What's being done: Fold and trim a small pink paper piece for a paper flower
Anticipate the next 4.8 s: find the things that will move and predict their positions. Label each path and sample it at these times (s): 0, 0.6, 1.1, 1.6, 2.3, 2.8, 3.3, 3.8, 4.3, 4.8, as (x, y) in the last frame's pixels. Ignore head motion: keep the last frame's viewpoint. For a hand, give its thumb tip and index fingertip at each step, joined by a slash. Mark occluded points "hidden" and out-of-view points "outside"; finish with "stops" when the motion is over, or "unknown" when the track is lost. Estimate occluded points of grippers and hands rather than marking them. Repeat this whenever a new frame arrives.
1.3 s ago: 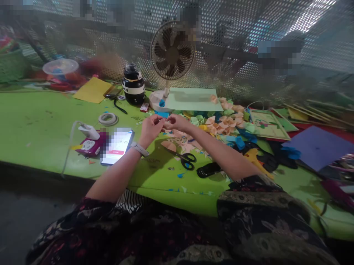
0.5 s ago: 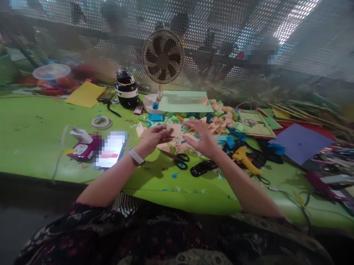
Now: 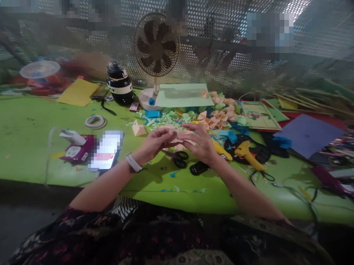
left hand: (176, 133)/(174, 134) (179, 138)/(180, 136) (180, 138)/(180, 137) (180, 137)/(179, 138) (179, 135)/(177, 137) (181, 137)/(176, 141) (181, 140)/(177, 143) (177, 140)/(172, 143) (177, 140)/(174, 141) (175, 137)/(171, 137)
right hand: (182, 141)/(177, 140) (183, 136)/(185, 137) (183, 136)/(186, 136) (183, 137)/(185, 137) (182, 135)/(187, 138) (179, 139)/(184, 143) (181, 140)/(186, 146) (182, 139)/(185, 145) (182, 142)/(186, 143) (190, 137)/(190, 139)

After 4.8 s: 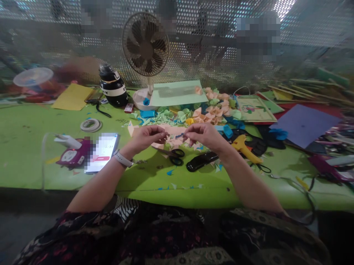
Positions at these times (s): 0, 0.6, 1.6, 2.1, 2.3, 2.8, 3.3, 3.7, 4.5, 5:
small pink paper piece: (170, 134) (172, 131) (172, 136) (173, 138) (173, 138) (173, 138) (175, 139) (173, 138) (173, 137) (159, 125)
left hand: (168, 135)/(165, 136) (167, 131)/(168, 133) (175, 140)/(174, 143) (175, 143)/(177, 145) (176, 143)/(176, 145) (176, 144)/(177, 145) (176, 145)/(176, 147) (177, 144)/(175, 148) (174, 140)/(172, 142) (161, 123)/(158, 124)
right hand: (184, 135)/(183, 137) (184, 134)/(174, 133) (175, 139)/(174, 139) (174, 137)/(177, 136) (173, 137)/(177, 137) (173, 137)/(178, 135) (175, 135)/(179, 139) (174, 136)/(177, 140) (173, 135)/(178, 143) (177, 160)/(176, 155)

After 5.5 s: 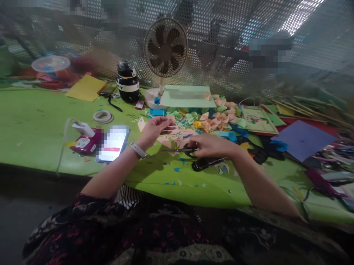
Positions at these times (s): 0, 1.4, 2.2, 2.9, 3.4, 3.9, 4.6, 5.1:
small pink paper piece: (171, 120) (181, 128) (181, 127) (179, 127) (179, 127) (179, 127) (177, 129) hidden
black-handled scissors: (186, 149) (193, 137) (193, 137) (194, 137) (194, 137) (194, 137) (201, 132) (199, 134)
left hand: (171, 120)/(170, 122) (182, 127)/(178, 130) (182, 126)/(179, 130) (181, 126)/(179, 128) (180, 126)/(177, 128) (180, 126)/(177, 128) (178, 132)/(175, 135) (114, 145)/(120, 139)
right hand: (197, 153)/(192, 150) (188, 144)/(192, 143) (188, 145)/(194, 144) (189, 145)/(195, 145) (189, 145)/(196, 144) (189, 145)/(197, 145) (194, 137)/(200, 139) (192, 141)/(197, 139)

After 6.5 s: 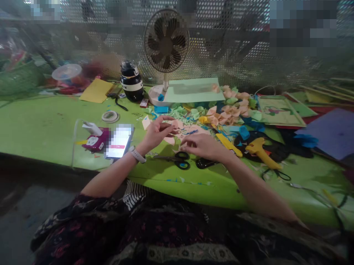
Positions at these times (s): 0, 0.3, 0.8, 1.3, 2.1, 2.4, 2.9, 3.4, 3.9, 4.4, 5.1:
small pink paper piece: (174, 124) (177, 127) (179, 131) (176, 131) (171, 136) (176, 133) (179, 135) stops
left hand: (177, 127)/(173, 121) (178, 131)/(174, 125) (180, 136)/(177, 133) (176, 131)/(175, 131) (169, 136)/(164, 135) (175, 134)/(174, 132) (176, 137)/(177, 135) (175, 131)/(174, 130) (176, 134)/(175, 137) stops
right hand: (182, 148)/(181, 146) (182, 133)/(180, 125) (180, 131)/(181, 133) (176, 131)/(179, 132) (182, 130)/(181, 130) (180, 134)/(178, 129) (178, 139)/(175, 132) (177, 135)/(184, 137) stops

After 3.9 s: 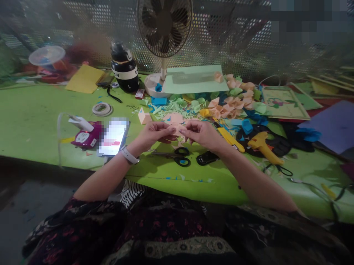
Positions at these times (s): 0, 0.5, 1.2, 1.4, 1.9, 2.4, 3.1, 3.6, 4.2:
small pink paper piece: (178, 130) (178, 130) (178, 131) (178, 131) (178, 131) (178, 131) (177, 131) (175, 129) (186, 141)
black stapler: (207, 158) (207, 158) (207, 158) (207, 158) (207, 158) (207, 158) (207, 158) (207, 158) (212, 150)
left hand: (176, 129)/(174, 132) (177, 129)/(173, 132) (176, 130)/(174, 132) (176, 131)/(173, 133) (176, 131)/(173, 133) (176, 132)/(173, 133) (177, 131)/(173, 132) (175, 129)/(171, 131) (185, 142)/(183, 144)
right hand: (178, 132)/(185, 134) (178, 131)/(184, 133) (178, 132)/(184, 134) (178, 133)/(184, 134) (177, 132)/(184, 134) (177, 133)/(184, 135) (177, 133)/(184, 135) (200, 130)/(200, 128) (209, 149)/(205, 143)

